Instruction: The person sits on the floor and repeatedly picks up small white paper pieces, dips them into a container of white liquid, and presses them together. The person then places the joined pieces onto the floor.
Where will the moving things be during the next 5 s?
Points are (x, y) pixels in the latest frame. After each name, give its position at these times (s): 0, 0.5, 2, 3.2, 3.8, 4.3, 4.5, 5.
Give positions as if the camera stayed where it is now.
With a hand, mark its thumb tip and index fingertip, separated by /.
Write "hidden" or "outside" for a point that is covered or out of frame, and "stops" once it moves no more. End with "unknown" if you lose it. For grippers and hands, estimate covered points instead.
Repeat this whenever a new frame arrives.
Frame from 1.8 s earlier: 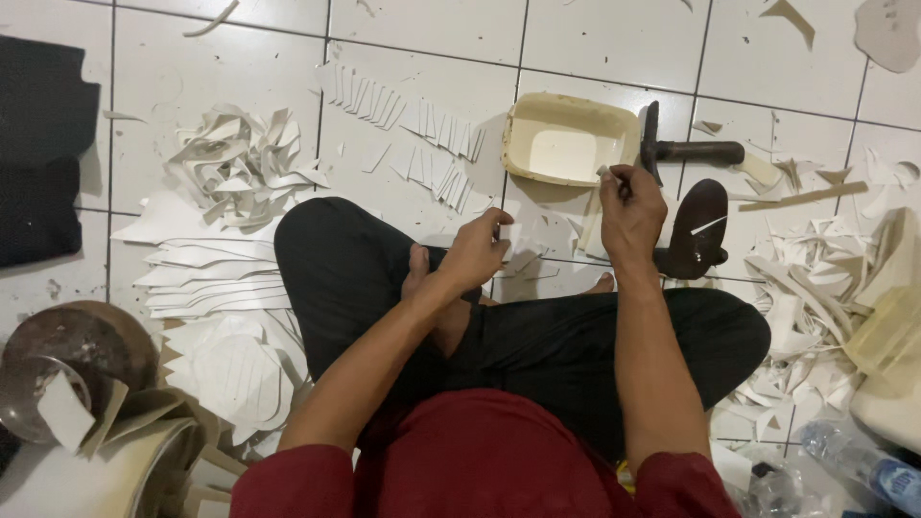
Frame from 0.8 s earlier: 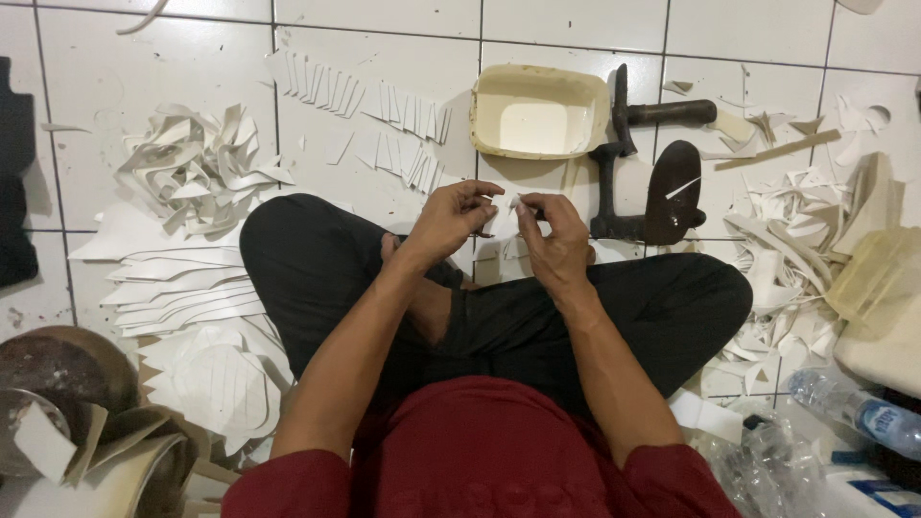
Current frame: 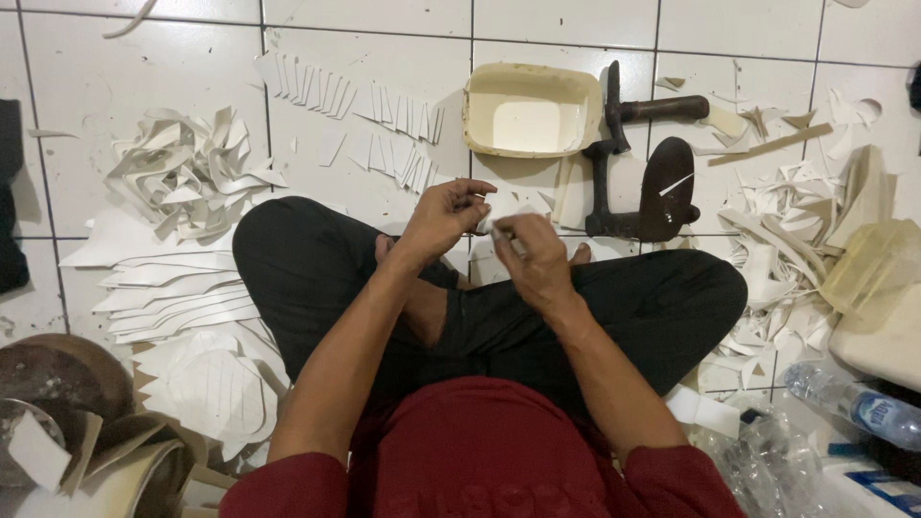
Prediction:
small glue applicator sponge: (494, 230) (511, 206) (531, 177) (554, 126) (516, 215) (502, 220) stops
small white paper piece: (501, 209) (495, 220) (322, 147) stops
left hand: (484, 208)/(490, 191) (490, 213)/(497, 194) (428, 187)/(433, 173) (503, 211)/(485, 209) (487, 209)/(483, 192) (486, 216)/(488, 194) stops
right hand: (496, 230)/(495, 224) (513, 208)/(515, 201) (538, 182)/(539, 176) (555, 128)/(561, 126) (521, 217)/(525, 209) (501, 225)/(505, 219) (511, 220)/(514, 216) (506, 224)/(507, 220)

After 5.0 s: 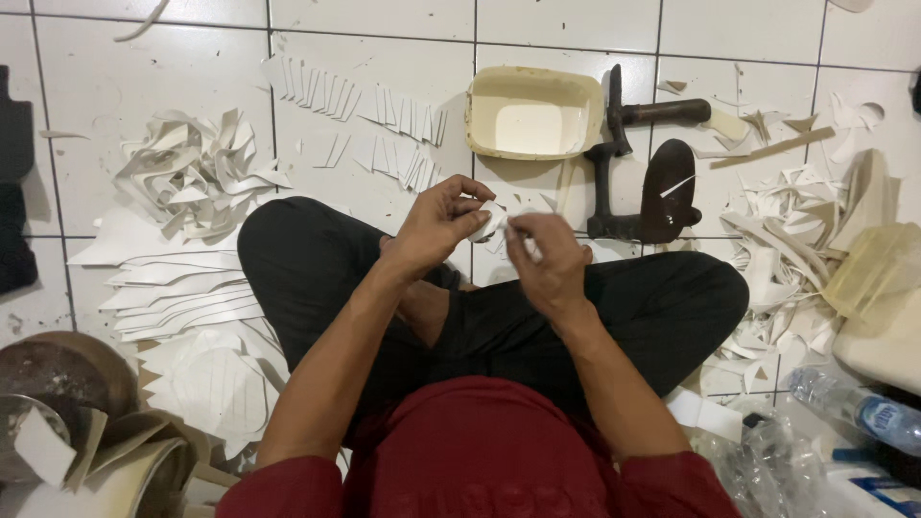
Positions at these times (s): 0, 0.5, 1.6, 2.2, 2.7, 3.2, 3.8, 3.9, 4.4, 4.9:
small glue applicator sponge: (505, 222) (499, 224) (519, 208) (507, 206) (530, 174) (536, 135) (548, 124) (550, 137) (562, 180) (534, 216)
small white paper piece: (491, 220) (487, 220) (390, 151) (311, 150) stops
small white paper piece: hidden hidden hidden hidden hidden hidden hidden (508, 233) (494, 197) (487, 217)
left hand: (484, 217)/(487, 198) (485, 217)/(485, 198) (391, 159)/(387, 134) (306, 140)/(303, 133) (397, 166)/(398, 153) (496, 239)/(495, 213) (504, 249)/(499, 236) (503, 247)/(501, 233) (490, 202)/(476, 180) (482, 216)/(489, 200)
right hand: (508, 225)/(509, 221) (501, 229)/(502, 225) (526, 211)/(528, 206) (513, 211)/(514, 207) (535, 177)/(539, 171) (541, 126)/(541, 131) (551, 127)/(555, 123) (555, 137)/(557, 134) (565, 187)/(571, 180) (538, 220)/(542, 215)

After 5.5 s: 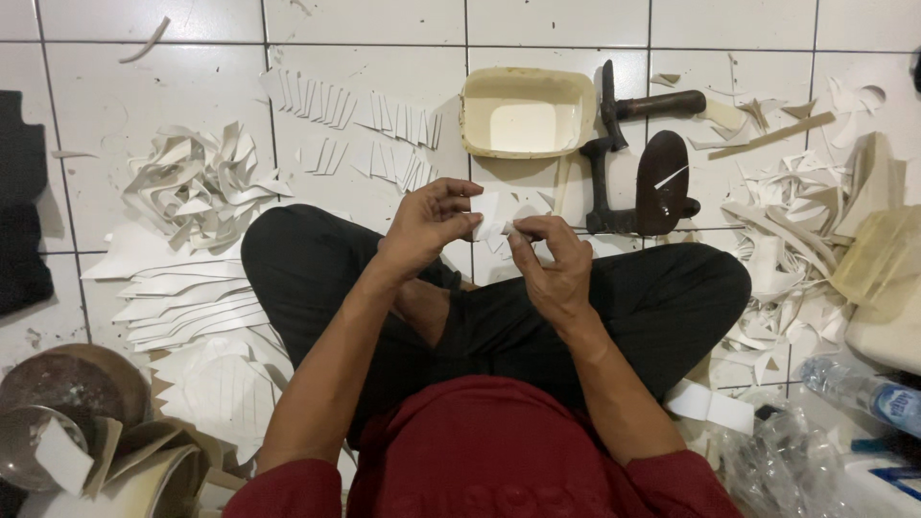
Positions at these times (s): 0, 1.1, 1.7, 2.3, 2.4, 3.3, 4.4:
small glue applicator sponge: (508, 229) (517, 214) (485, 249) (513, 213) (513, 215) (503, 213) (512, 219)
small white paper piece: (486, 214) (501, 226) (494, 218) (470, 218) (417, 184) (302, 156) (307, 155)
left hand: (477, 220)/(476, 191) (488, 226)/(496, 200) (480, 218)/(488, 193) (460, 228)/(470, 198) (413, 194)/(415, 164) (295, 147)/(292, 140) (369, 197)/(357, 202)
right hand: (512, 232)/(516, 225) (522, 216)/(524, 210) (490, 251)/(490, 248) (522, 215)/(523, 209) (519, 217)/(522, 212) (509, 215)/(511, 211) (517, 222)/(521, 217)

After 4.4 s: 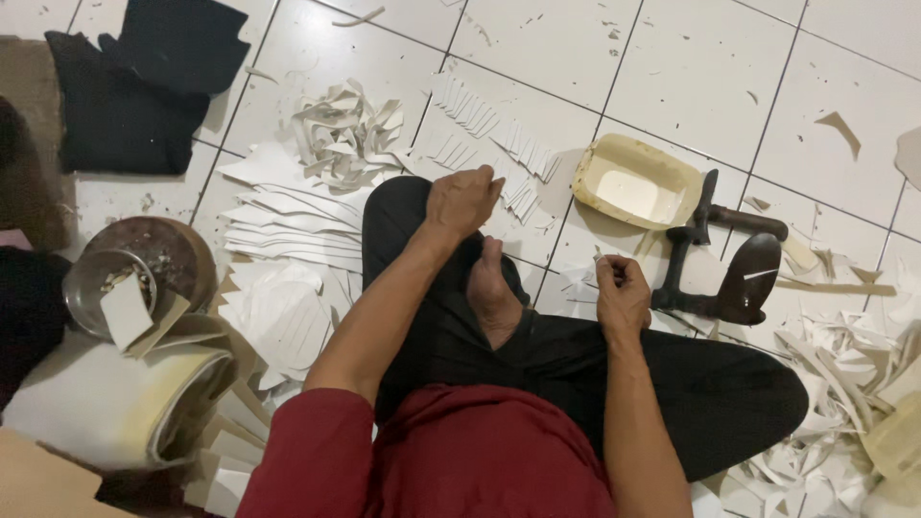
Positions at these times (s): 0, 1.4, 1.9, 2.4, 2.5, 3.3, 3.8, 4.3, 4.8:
small glue applicator sponge: (599, 258) (599, 273) (604, 269) (615, 263) (629, 265) (662, 185) (641, 194) (655, 210) (667, 216)
left hand: (499, 187)/(484, 189) (530, 224)/(520, 223) (526, 216)/(506, 219) (532, 210)/(513, 210) (541, 200)/(527, 201) (575, 284)/(578, 275) (598, 276)/(596, 271) (594, 251)/(592, 233) (591, 246)/(595, 237)
right hand: (604, 261)/(607, 259) (601, 276)/(604, 275) (611, 273)/(610, 270) (615, 268)/(617, 266) (632, 273)/(636, 273) (663, 186)/(667, 186) (648, 192)/(647, 197) (658, 208)/(663, 209) (670, 214)/(670, 218)

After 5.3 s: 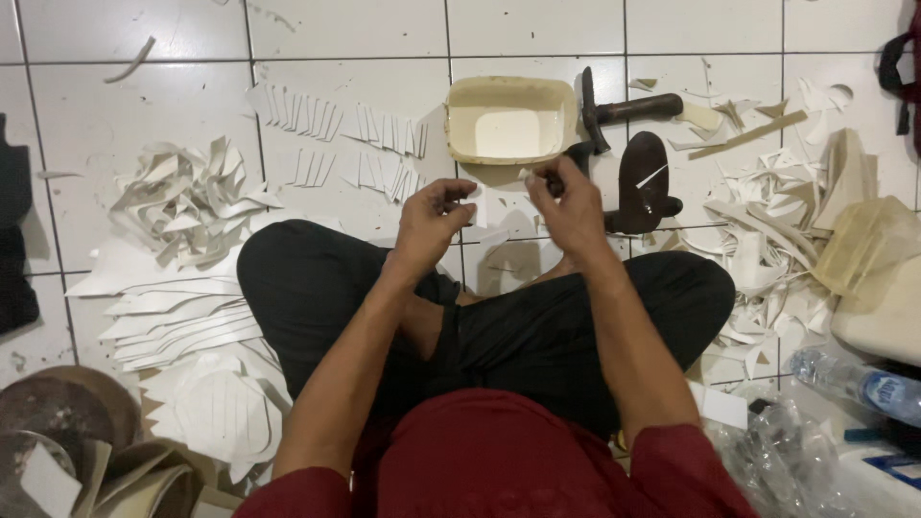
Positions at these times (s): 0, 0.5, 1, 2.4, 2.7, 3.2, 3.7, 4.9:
small glue applicator sponge: (524, 174) (524, 216) (515, 230) (517, 224) (499, 244) (479, 259) (505, 223) (526, 171)
small white paper piece: (479, 206) (483, 215) (489, 233) (498, 235) (495, 231) (486, 227) (381, 173) (282, 164)
left hand: (470, 207)/(472, 186) (471, 222)/(471, 201) (467, 235)/(478, 218) (488, 245)/(496, 211) (481, 244)/(489, 211) (478, 242)/(481, 207) (372, 182)/(367, 156) (478, 246)/(475, 233)
right hand: (531, 181)/(535, 172) (528, 221)/(529, 213) (520, 235)/(523, 228) (523, 226)/(523, 220) (499, 250)/(501, 244) (483, 260)/(484, 254) (513, 224)/(514, 219) (531, 174)/(534, 171)

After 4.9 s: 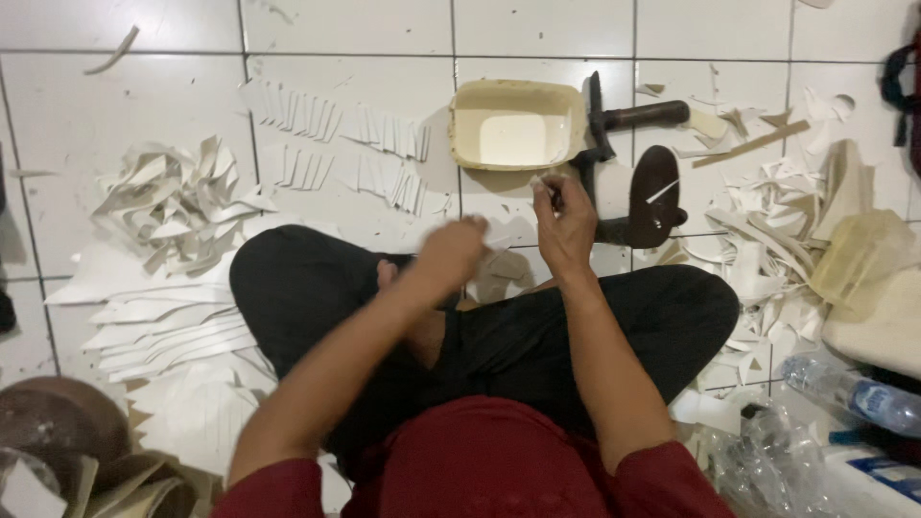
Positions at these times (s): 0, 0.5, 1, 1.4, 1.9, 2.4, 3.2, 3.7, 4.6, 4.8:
small glue applicator sponge: (535, 181) (532, 144) (538, 131) (562, 179) (543, 237) (520, 249) (520, 236) stops
small white paper piece: hidden hidden hidden (503, 234) (494, 233) (499, 235) (500, 246) (500, 247) (495, 242) (424, 187)
left hand: (483, 254)/(479, 241) (497, 252)/(498, 237) (500, 252)/(503, 238) (504, 239)/(500, 216) (483, 233)/(491, 217) (488, 241)/(489, 208) (492, 250)/(501, 222) (491, 248)/(501, 221) (485, 247)/(495, 220) (424, 193)/(423, 167)
right hand: (541, 185)/(544, 181) (539, 140)/(537, 142) (546, 129)/(545, 128) (561, 183)/(563, 174) (547, 241)/(549, 233) (524, 253)/(525, 245) (523, 236)/(522, 232) stops

